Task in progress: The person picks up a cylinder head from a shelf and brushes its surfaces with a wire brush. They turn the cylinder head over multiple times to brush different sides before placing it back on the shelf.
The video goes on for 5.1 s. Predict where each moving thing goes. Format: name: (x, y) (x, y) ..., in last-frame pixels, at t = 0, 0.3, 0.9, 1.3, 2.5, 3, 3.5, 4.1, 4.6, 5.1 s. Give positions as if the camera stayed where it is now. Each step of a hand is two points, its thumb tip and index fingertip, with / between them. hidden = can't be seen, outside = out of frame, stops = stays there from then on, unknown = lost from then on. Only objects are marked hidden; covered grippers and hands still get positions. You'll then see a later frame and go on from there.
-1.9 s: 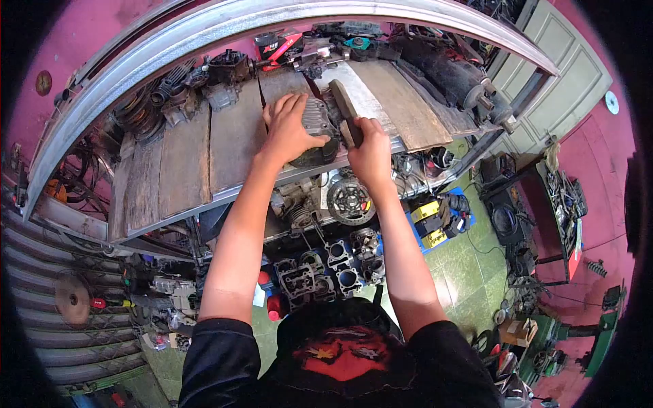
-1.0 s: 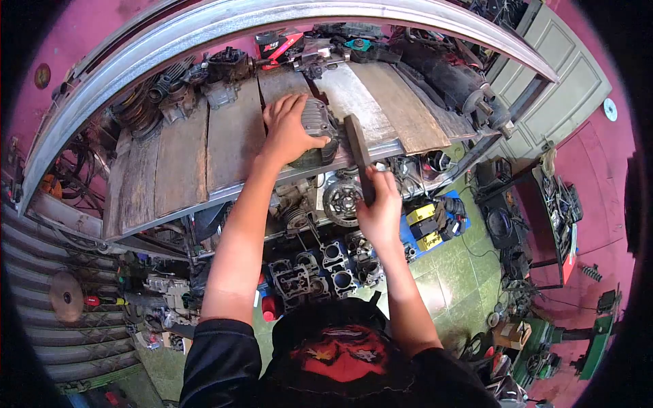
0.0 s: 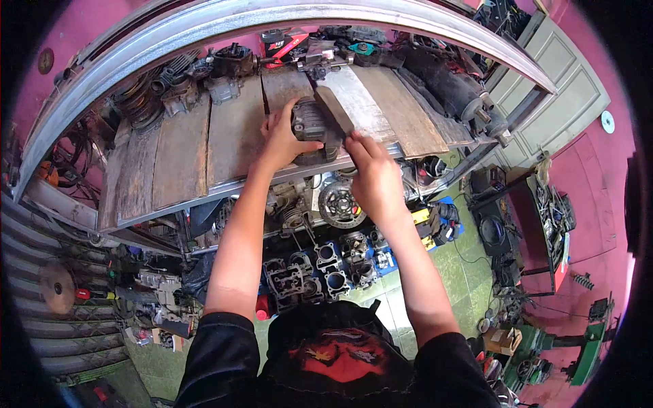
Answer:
wooden-handled wire brush: (340, 118) (329, 103) (336, 106) (347, 138) (346, 129) (384, 169) (383, 180) (360, 171) (348, 128) (346, 127)
left hand: (321, 148)/(295, 98) (322, 149)/(293, 99) (322, 150)/(293, 101) (321, 149)/(292, 101) (321, 148)/(294, 99) (310, 146)/(292, 96) (332, 135)/(305, 100) (327, 145)/(315, 97) (329, 139)/(311, 95) (330, 138)/(310, 96)
right hand: (362, 164)/(351, 140) (351, 142)/(341, 122) (353, 152)/(345, 127) (361, 189)/(353, 160) (354, 177)/(350, 150) (386, 214)/(393, 188) (387, 226)/(394, 194) (364, 209)/(370, 178) (346, 160)/(351, 138) (349, 158)/(351, 138)

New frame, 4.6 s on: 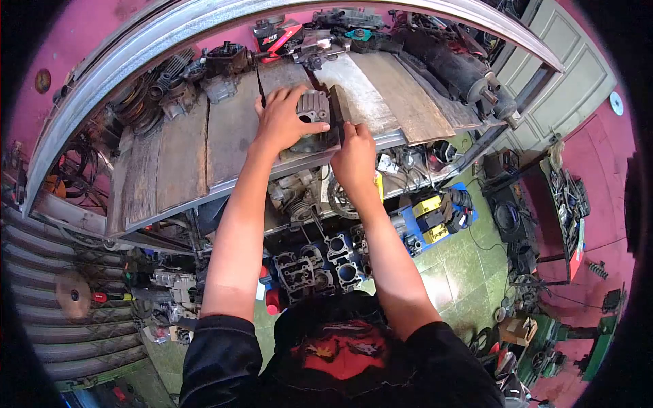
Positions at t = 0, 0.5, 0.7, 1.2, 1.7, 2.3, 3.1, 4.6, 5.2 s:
wooden-handled wire brush: (344, 116) (342, 115) (343, 135) (341, 126) (341, 120) (343, 131) (346, 144) (343, 127) (342, 131)
right hand: (345, 150)/(348, 127) (347, 148)/(348, 127) (347, 172)/(346, 147) (344, 166)/(346, 142) (345, 155)/(346, 132) (347, 170)/(347, 147) (349, 182)/(351, 158) (344, 165)/(346, 142) (344, 169)/(346, 146)

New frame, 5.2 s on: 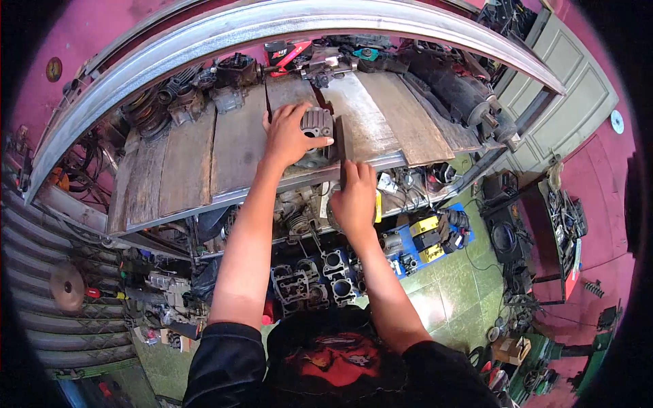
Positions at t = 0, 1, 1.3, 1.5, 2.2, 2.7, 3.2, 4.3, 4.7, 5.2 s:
wooden-handled wire brush: (345, 151) (343, 144) (339, 184) (338, 168) (344, 146) (348, 168) (343, 176) (340, 181) (342, 146) (345, 142)
left hand: (329, 143)/(308, 105) (297, 120)/(297, 111) (296, 121)/(294, 113) (296, 120)/(293, 113) (296, 120)/(293, 112) (298, 119)/(295, 111) stops
right hand: (345, 188)/(348, 165) (343, 193)/(348, 162) (336, 213)/(339, 195) (336, 206)/(338, 186) (338, 193)/(343, 169) (339, 203)/(345, 184) (336, 204)/(339, 190) (332, 208)/(335, 194) (335, 185)/(336, 166) (336, 189)/(342, 165)

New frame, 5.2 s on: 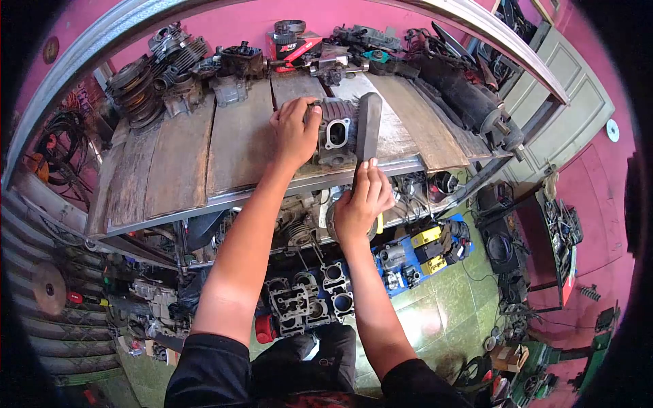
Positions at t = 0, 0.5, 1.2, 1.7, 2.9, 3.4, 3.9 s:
wooden-handled wire brush: (366, 141) (380, 181) (347, 143) (348, 134) (350, 138) (344, 130) (342, 134)
left hand: (317, 109)/(314, 101) (328, 157)/(304, 102) (328, 172)/(297, 106) (329, 169)/(301, 107) stops
right hand: (354, 193)/(363, 166) (361, 230)/(378, 203) (347, 192)/(346, 167) (346, 185)/(348, 161) (351, 191)/(353, 163) (354, 189)/(354, 158) (354, 190)/(351, 157)

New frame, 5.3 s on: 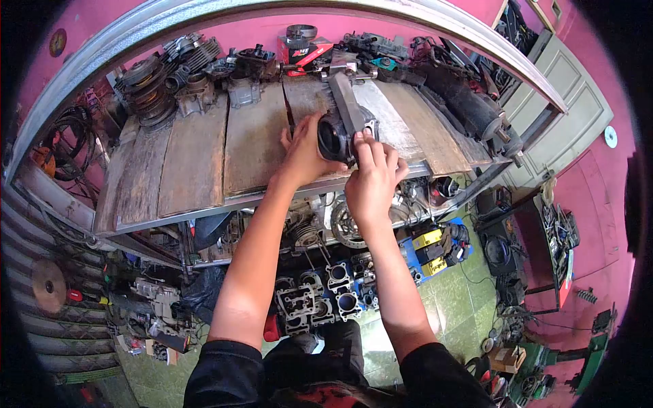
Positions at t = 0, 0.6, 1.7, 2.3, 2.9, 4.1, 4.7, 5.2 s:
finned metal cylinder head: (346, 137) (346, 136) (348, 135) (346, 135) (350, 133) (352, 141) (350, 125) (348, 124)
wooden-handled wire brush: (351, 114) (352, 113) (369, 150) (382, 146) (414, 155) stops
left hand: (344, 173)/(317, 112) (344, 171)/(318, 112) (343, 170)/(319, 113) (343, 169)/(319, 112) (347, 174)/(318, 108) (348, 176)/(318, 133) (336, 145)/(316, 136) (326, 137)/(312, 128)
right hand: (367, 175)/(362, 138) (373, 173)/(366, 135) (375, 207)/(378, 172) (400, 202)/(400, 165) (418, 188)/(421, 165) (372, 180)/(386, 145) (367, 143)/(375, 117) (365, 140)/(379, 114)

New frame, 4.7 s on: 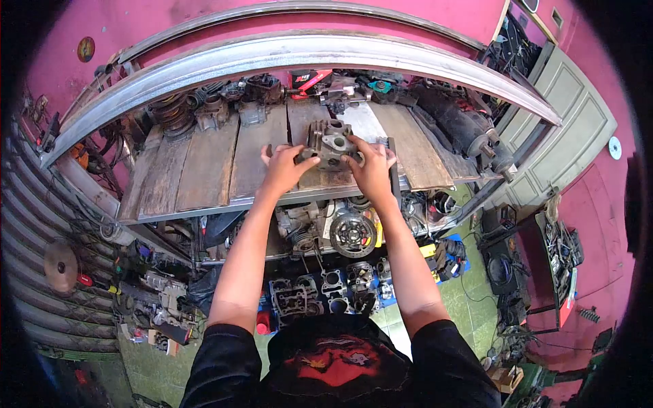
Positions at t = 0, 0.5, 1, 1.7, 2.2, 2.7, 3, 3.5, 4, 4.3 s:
finned metal cylinder head: (331, 145) (331, 144) (331, 143) (329, 153) (322, 157) (323, 156) (323, 155) (320, 155) (313, 154) (326, 157)
wooden-handled wire brush: (394, 173) (394, 173) (394, 173) (394, 173) (394, 173) (390, 165) (391, 167) (365, 158) (314, 135) (312, 166)
left hand: (319, 161)/(305, 154) (313, 154)/(302, 147) (312, 151)/(301, 148) (309, 149)/(297, 149) (304, 147)/(295, 148) (316, 149)/(303, 139) (331, 177)/(300, 137) (332, 176)/(292, 145) (333, 175)/(302, 148) (335, 178)/(305, 152)
right hand: (344, 160)/(350, 138) (345, 157)/(357, 135) (341, 159)/(364, 145) (343, 156)/(362, 140) (340, 152)/(351, 143) (379, 180)/(398, 171) (390, 195)/(398, 181) (384, 204)/(382, 168) (330, 169)/(319, 142) (341, 204)/(322, 173)

